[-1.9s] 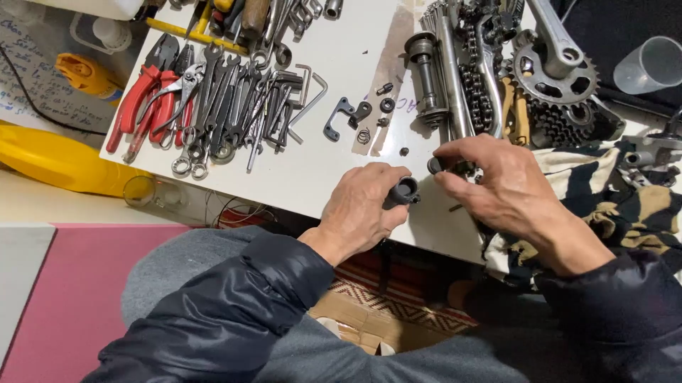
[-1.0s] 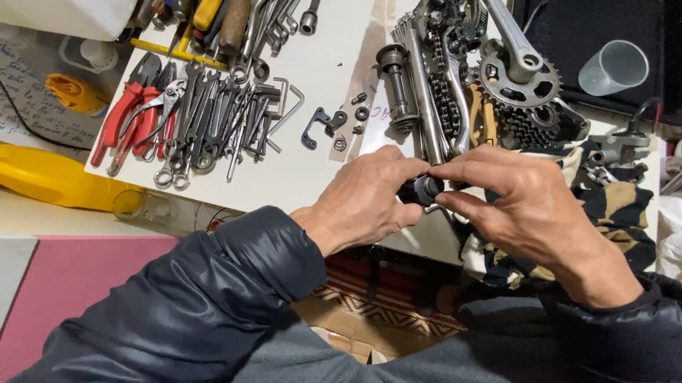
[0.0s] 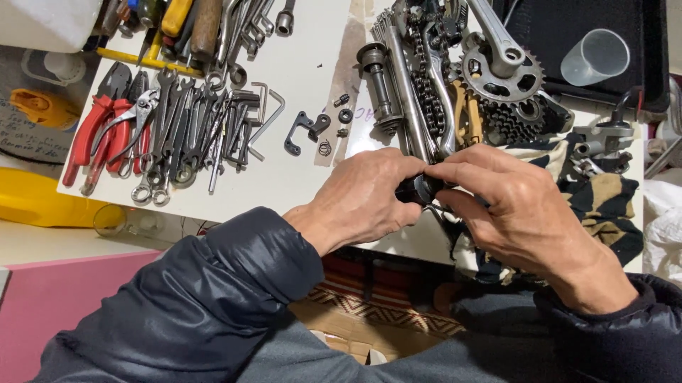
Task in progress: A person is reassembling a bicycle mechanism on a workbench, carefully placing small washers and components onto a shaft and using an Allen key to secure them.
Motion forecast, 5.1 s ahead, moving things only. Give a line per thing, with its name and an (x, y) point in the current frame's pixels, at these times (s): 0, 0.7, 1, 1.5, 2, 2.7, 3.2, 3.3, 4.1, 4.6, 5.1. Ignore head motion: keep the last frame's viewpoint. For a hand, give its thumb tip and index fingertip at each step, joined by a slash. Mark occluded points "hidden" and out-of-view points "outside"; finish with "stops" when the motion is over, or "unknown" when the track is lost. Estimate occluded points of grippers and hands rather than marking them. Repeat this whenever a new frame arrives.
black cylindrical mechanism housing: (410, 189) (419, 187) (418, 187) (419, 188) (426, 189) (435, 195) (437, 196) (438, 196) (442, 194) (439, 191) (437, 188)
round dark grey end cap: (426, 188) (450, 178) (447, 182) (441, 188) (447, 189) (455, 194) (456, 195) (456, 195) (462, 192) (459, 187) (455, 187)
left hand: (412, 206)/(426, 175) (420, 204)/(430, 174) (421, 203)/(430, 177) (423, 205)/(431, 179) (430, 206)/(439, 170) (439, 208)/(447, 177) (435, 210)/(449, 176) (436, 210)/(450, 176) (445, 210)/(460, 172) (440, 206)/(455, 178) (440, 203)/(453, 172)
right hand: (441, 193)/(427, 168) (448, 194)/(448, 162) (448, 193)/(445, 176) (451, 200)/(443, 185) (451, 204)/(444, 175) (450, 207)/(456, 184) (459, 205)/(458, 184) (462, 204)/(461, 183) (469, 196)/(469, 177) (475, 188)/(464, 175) (469, 190)/(465, 173)

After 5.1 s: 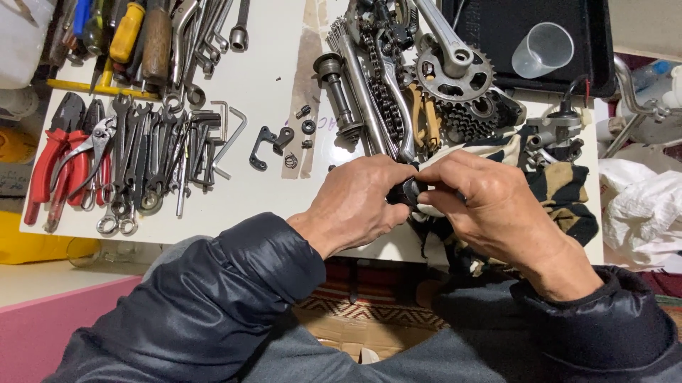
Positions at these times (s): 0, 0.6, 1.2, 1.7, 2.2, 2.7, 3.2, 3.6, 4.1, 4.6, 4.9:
black cylindrical mechanism housing: (400, 193) (395, 187) (396, 186) (395, 187) (396, 187) (371, 161) (361, 153) (364, 156) (366, 155) (374, 165) (379, 168)
round dark grey end cap: (412, 191) (409, 185) (412, 183) (410, 183) (410, 184) (386, 157) (375, 148) (380, 149) (380, 151) (389, 162) (394, 165)
dark Allen key: hidden hidden hidden hidden hidden (394, 212) (396, 209) (388, 216) (395, 203) (432, 149) (433, 150)
left hand: (403, 207)/(413, 175) (398, 202)/(406, 164) (400, 201)/(414, 168) (400, 200)/(408, 164) (401, 201)/(413, 163) (381, 174)/(387, 151) (374, 167)/(371, 129) (374, 169)/(375, 133) (364, 170)/(377, 133) (380, 180)/(385, 147) (385, 183)/(392, 145)
right hand: (425, 194)/(420, 178) (416, 190)/(425, 175) (423, 195)/(419, 168) (416, 191)/(438, 181) (415, 189)/(427, 176) (418, 207)/(415, 203) (404, 224)/(418, 211) (404, 223)/(409, 227) (404, 214)/(400, 204) (450, 140)/(450, 128) (447, 142)/(446, 131)

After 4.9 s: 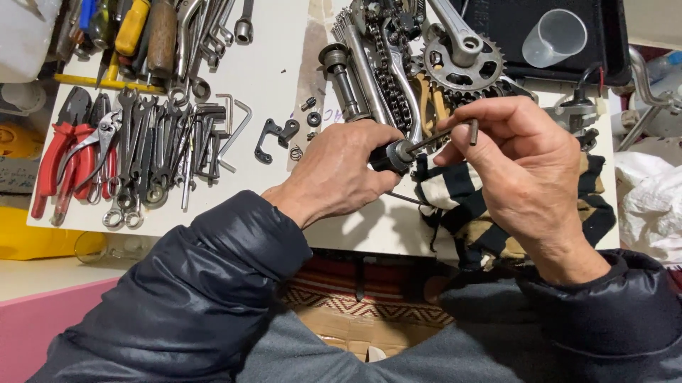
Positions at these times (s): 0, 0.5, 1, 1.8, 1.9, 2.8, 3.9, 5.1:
round dark grey end cap: (401, 154) (404, 158) (409, 159) (411, 161) (412, 161) (413, 162) (408, 155) (405, 146)
dark Allen key: (442, 135) (440, 141) (445, 141) (457, 137) (459, 137) (456, 137) (464, 111) (436, 157)
left hand: (392, 173)/(399, 135) (391, 174)/(406, 148) (402, 178)/(413, 143) (401, 179)/(417, 142) (401, 179)/(418, 147) (409, 182)/(422, 143) (406, 179)/(412, 141) (392, 159)/(406, 136)
right hand: (457, 126)/(456, 115) (448, 136)/(440, 119) (440, 142)/(430, 135) (436, 149)/(431, 137) (432, 148)/(430, 140) (423, 143)/(433, 142) (450, 147)/(453, 119) (426, 191)/(422, 162)

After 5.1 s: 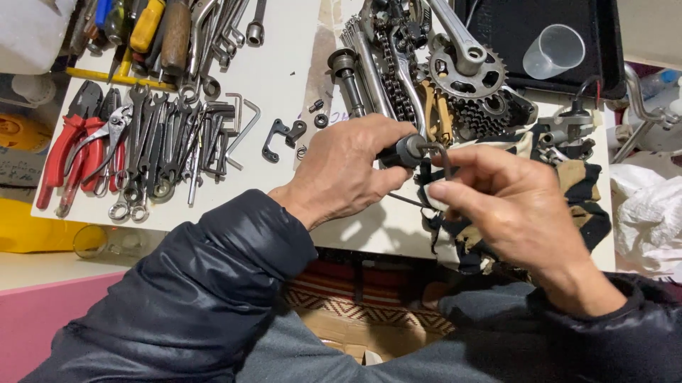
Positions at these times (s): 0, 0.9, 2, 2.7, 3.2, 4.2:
black cylindrical mechanism housing: (395, 154) (395, 164) (394, 158) (397, 172) (397, 164) (393, 178)
round dark grey end cap: (412, 149) (413, 161) (410, 157) (416, 168) (415, 164) (411, 178)
dark Allen key: (443, 160) (449, 149) (433, 160) (437, 160) (434, 165) (429, 176)
left hand: (400, 161)/(414, 139) (404, 180)/(421, 149) (407, 172)/(400, 143) (404, 188)/(425, 150) (406, 175)/(410, 148) (401, 197)/(425, 160)
right hand: (433, 192)/(429, 165) (449, 164)/(439, 134) (432, 176)/(423, 167) (444, 169)/(437, 149) (436, 176)/(432, 180) (444, 171)/(430, 160)

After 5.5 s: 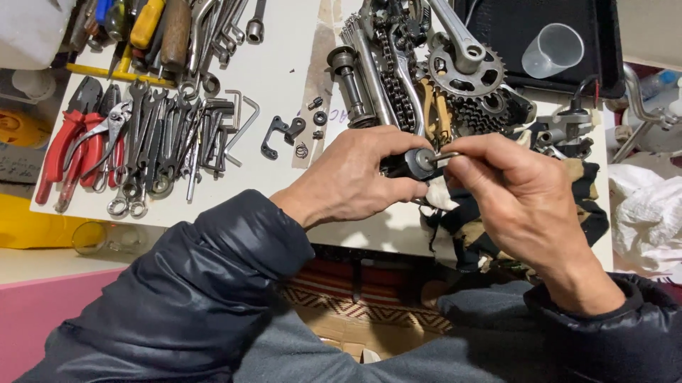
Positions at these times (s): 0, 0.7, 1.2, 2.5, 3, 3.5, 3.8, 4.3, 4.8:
black cylindrical mechanism housing: (400, 166) (400, 164) (401, 164) (403, 181) (399, 189) (401, 187) (403, 199) (402, 187) (411, 164)
round dark grey end cap: (421, 163) (418, 163) (420, 160) (422, 180) (418, 189) (421, 187) (422, 201) (422, 188) (422, 160)
dark Allen key: (450, 155) (438, 157) (443, 155) (446, 174) (434, 187) (441, 180) (436, 190) (438, 182) (437, 156)
left hand: (427, 187)/(435, 156) (419, 183)/(417, 147) (421, 181)/(421, 151) (425, 207)/(437, 179) (418, 214)/(432, 181) (423, 215)/(438, 170) (420, 231)/(424, 202) (424, 218)/(438, 168) (419, 186)/(417, 141)
right hand: (453, 164)/(442, 150) (444, 166)/(434, 163) (445, 165)/(437, 167) (455, 173)/(443, 166) (443, 182)/(433, 168) (449, 183)/(440, 167) (447, 190)/(434, 173) (453, 169)/(439, 164) (444, 164)/(434, 174)

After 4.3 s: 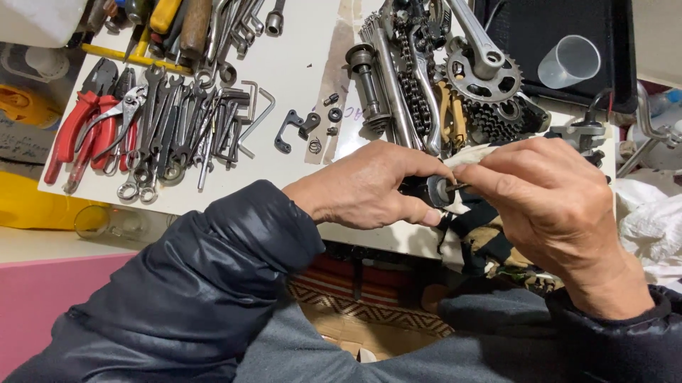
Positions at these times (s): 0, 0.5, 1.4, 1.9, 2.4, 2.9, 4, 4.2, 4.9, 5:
black cylindrical mechanism housing: (419, 189) (428, 167) (420, 182) (431, 164) (414, 173) (412, 183) (410, 178) (406, 187) (420, 162) (413, 165)
round dark grey end cap: (439, 191) (439, 164) (441, 183) (441, 160) (433, 172) (430, 185) (428, 178) (425, 191) (429, 158) (428, 163)
dark Allen key: (458, 186) (456, 161) (461, 176) (455, 157) (460, 166) (450, 179) (451, 173) (443, 188) (443, 155) (451, 165)
left hand: (441, 221)/(455, 172) (434, 190)/(437, 144) (447, 211)/(455, 172) (437, 186)/(431, 148) (444, 198)/(447, 162) (435, 217)/(448, 183) (432, 204)/(442, 176) (429, 215)/(441, 176) (423, 180)/(417, 152) (436, 188)/(425, 158)
right hand: (474, 174)/(460, 169) (462, 169)/(451, 178) (469, 175)/(460, 165) (459, 162)/(453, 181) (472, 169)/(459, 156) (458, 181)/(448, 168) (457, 179)/(448, 165) (451, 189)/(440, 174) (445, 158)/(444, 180) (467, 155)/(455, 173)

